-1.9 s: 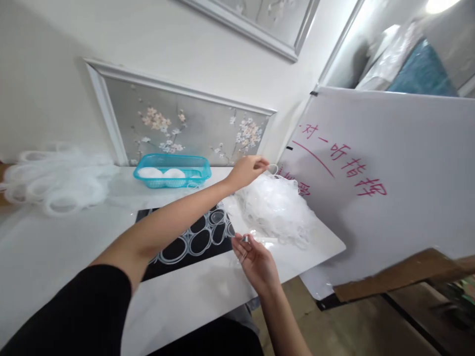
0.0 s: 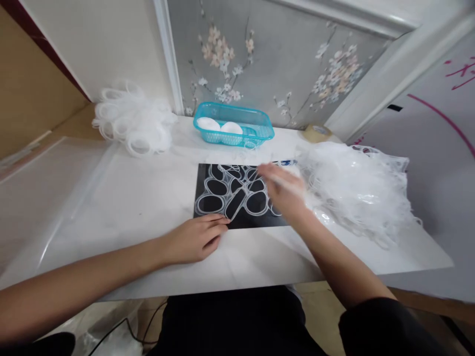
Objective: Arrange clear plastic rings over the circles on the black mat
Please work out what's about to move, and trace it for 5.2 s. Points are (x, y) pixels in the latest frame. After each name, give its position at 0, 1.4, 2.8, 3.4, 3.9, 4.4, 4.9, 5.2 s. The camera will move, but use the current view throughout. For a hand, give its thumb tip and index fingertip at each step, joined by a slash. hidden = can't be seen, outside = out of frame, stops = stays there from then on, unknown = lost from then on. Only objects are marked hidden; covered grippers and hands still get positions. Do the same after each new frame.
white-handled picking tool: (282, 184) (312, 114) (334, 106) (298, 114) (255, 184) (237, 194) (237, 195) (230, 242)
clear plastic rings: hidden (257, 147) (305, 146) (275, 150) hidden hidden hidden hidden
left hand: (221, 237)/(230, 232) (221, 177)/(230, 160) (327, 125)/(340, 120) (259, 114)/(269, 113) (205, 227)/(212, 220) (202, 245)/(212, 239) (202, 244)/(213, 235) (203, 245)/(212, 233)
right hand: (262, 178)/(252, 177) (283, 117)/(275, 128) (306, 105)/(302, 109) (295, 108)/(293, 111) (226, 200)/(220, 204) (213, 208)/(211, 211) (214, 208)/(211, 211) (213, 225)/(202, 228)

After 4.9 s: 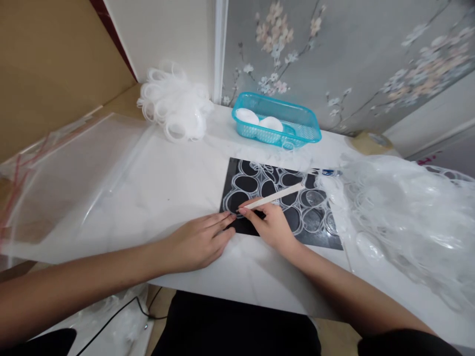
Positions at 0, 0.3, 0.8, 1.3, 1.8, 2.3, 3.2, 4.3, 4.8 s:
white-handled picking tool: (272, 198) (256, 248) (370, 154) outside outside outside outside outside outside
punched-out clear plastic ring sheet: (276, 198) (276, 198) (276, 198) (272, 193) outside hidden hidden hidden hidden
clear plastic rings: hidden hidden (300, 192) outside outside hidden hidden (402, 96) (299, 120)
left hand: (226, 243)/(237, 235) (226, 243)/(236, 233) (221, 234)/(230, 224) (293, 179)/(288, 176) unknown
right hand: (243, 208)/(238, 209) (239, 225)/(227, 226) (305, 159)/(299, 163) outside outside outside unknown

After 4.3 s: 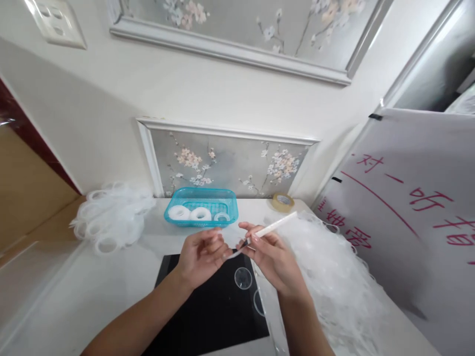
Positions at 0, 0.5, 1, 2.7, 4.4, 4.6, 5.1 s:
white-handled picking tool: (267, 230) (318, 222) (321, 220) (302, 274) (249, 330) (244, 322) (224, 309)
clear plastic rings: (223, 249) (226, 214) (226, 216) stops
translucent molded sheet of rings: hidden hidden hidden hidden (180, 334) (185, 329) (189, 331)
left hand: (218, 231)/(211, 244) (234, 209)/(231, 211) (235, 213)/(233, 214) (97, 189)/(98, 198) (197, 255)/(198, 260) (203, 262)/(205, 268) (209, 263)/(216, 261)
right hand: (253, 236)/(251, 237) (285, 222)/(280, 219) (288, 219)/(282, 220) (272, 279)/(272, 279) (204, 266)/(228, 276) (205, 263)/(229, 268) (209, 262)/(226, 265)

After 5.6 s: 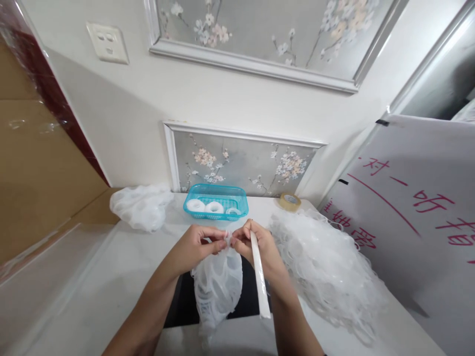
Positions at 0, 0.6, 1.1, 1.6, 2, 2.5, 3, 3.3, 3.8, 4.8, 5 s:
white-handled picking tool: (259, 273) (316, 260) (353, 251) (373, 262) (309, 268) (269, 310) (303, 274) (273, 291) (269, 296) (339, 258) (264, 281)
translucent molded sheet of rings: (218, 283) (223, 252) (267, 243) (281, 257) (253, 259) (226, 247) (228, 251) (227, 252) (226, 252) (226, 250) (223, 252)
second translucent molded sheet of rings: hidden hidden hidden (109, 180) (145, 202) stops
left hand: (229, 244)/(232, 241) (189, 217)/(187, 220) unknown

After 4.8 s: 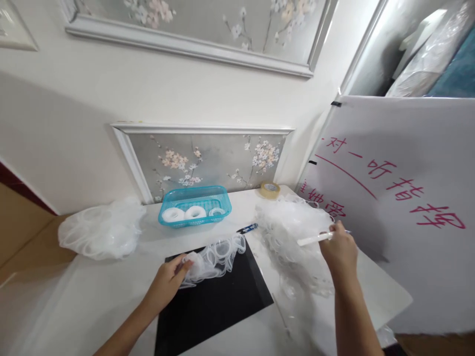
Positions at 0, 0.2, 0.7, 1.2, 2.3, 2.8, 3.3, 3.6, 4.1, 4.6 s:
white-handled picking tool: (321, 237) (257, 283) (239, 314) (272, 243) (228, 248) (234, 248) (230, 241) (234, 243) (239, 246) (235, 234)
translucent molded sheet of rings: (214, 259) (209, 266) (209, 276) (205, 241) (211, 289) (211, 294) (211, 293) (210, 286) (212, 289) (202, 259)
left hand: (193, 260)/(192, 268) (197, 245)/(199, 255) (196, 260)/(185, 277) (148, 239)/(149, 236) (176, 273)/(177, 253) (170, 284)/(179, 283) (174, 281)/(180, 279) (175, 280)/(177, 272) (167, 248)/(169, 254) (164, 234)/(164, 237)
right hand: (322, 231)/(322, 229) (250, 259)/(257, 249) (226, 285)/(240, 279) (256, 218)/(269, 218) (229, 241)/(227, 236) (225, 238)/(229, 241) (238, 232)/(233, 229) (315, 211)/(313, 207) (240, 238)/(240, 233) (236, 223)/(237, 222)

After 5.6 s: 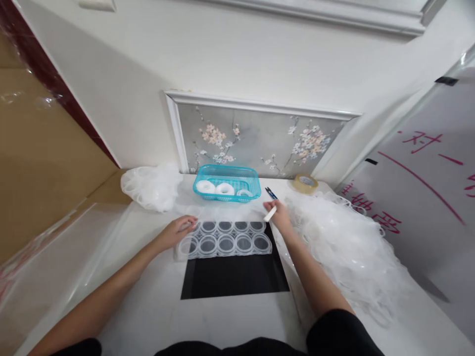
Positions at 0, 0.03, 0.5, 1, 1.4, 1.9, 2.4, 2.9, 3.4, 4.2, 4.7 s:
white-handled picking tool: (270, 214) (266, 220) (306, 297) (280, 241) (268, 214) (285, 205) (263, 258) (231, 278) (230, 292) (263, 294) (258, 288)
translucent molded sheet of rings: (224, 238) (225, 239) (230, 261) (232, 259) (232, 256) (234, 236) (235, 265) stops
left hand: (196, 226)/(195, 228) (196, 228)/(195, 230) (181, 296)/(182, 291) (196, 228)/(192, 219) (202, 216)/(195, 214) (204, 196)/(205, 189) (197, 287)/(203, 276) (193, 325)/(201, 317) (194, 325)/(201, 317) (208, 335)/(214, 318) (223, 339)/(228, 313)
right hand: (265, 205)/(267, 209) (263, 211)/(266, 214) (276, 275)/(286, 271) unknown

